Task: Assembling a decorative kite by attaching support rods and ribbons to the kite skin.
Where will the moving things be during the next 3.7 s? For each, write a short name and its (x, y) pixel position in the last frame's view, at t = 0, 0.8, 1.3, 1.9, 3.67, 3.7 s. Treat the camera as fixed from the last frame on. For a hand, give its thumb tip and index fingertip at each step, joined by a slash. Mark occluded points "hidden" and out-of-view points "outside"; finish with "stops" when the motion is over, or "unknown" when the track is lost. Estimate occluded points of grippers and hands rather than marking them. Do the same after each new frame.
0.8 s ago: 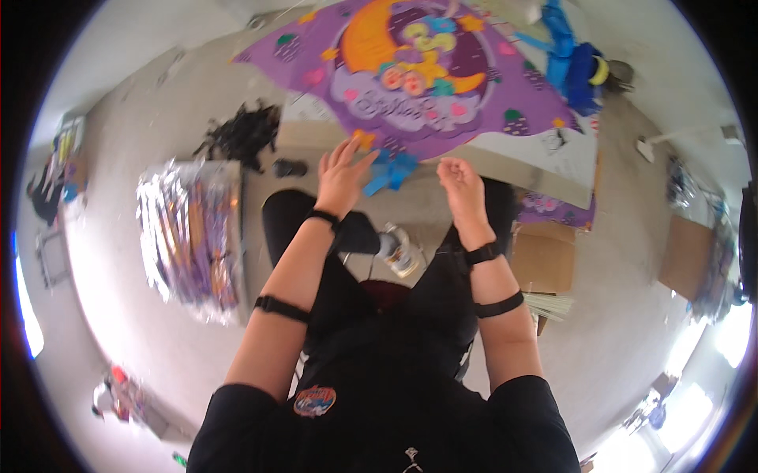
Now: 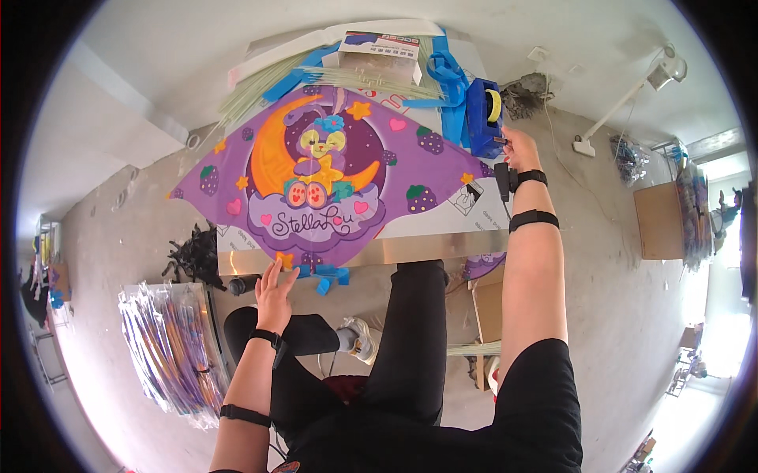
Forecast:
small piece of clear tape: hidden (455, 177) (317, 248) stops
left hand: (280, 297)/(298, 271) (285, 297)/(301, 269) (292, 287)/(306, 266) stops
right hand: (501, 128)/(498, 132) (454, 177)/(454, 176) (316, 253)/(320, 244) stops

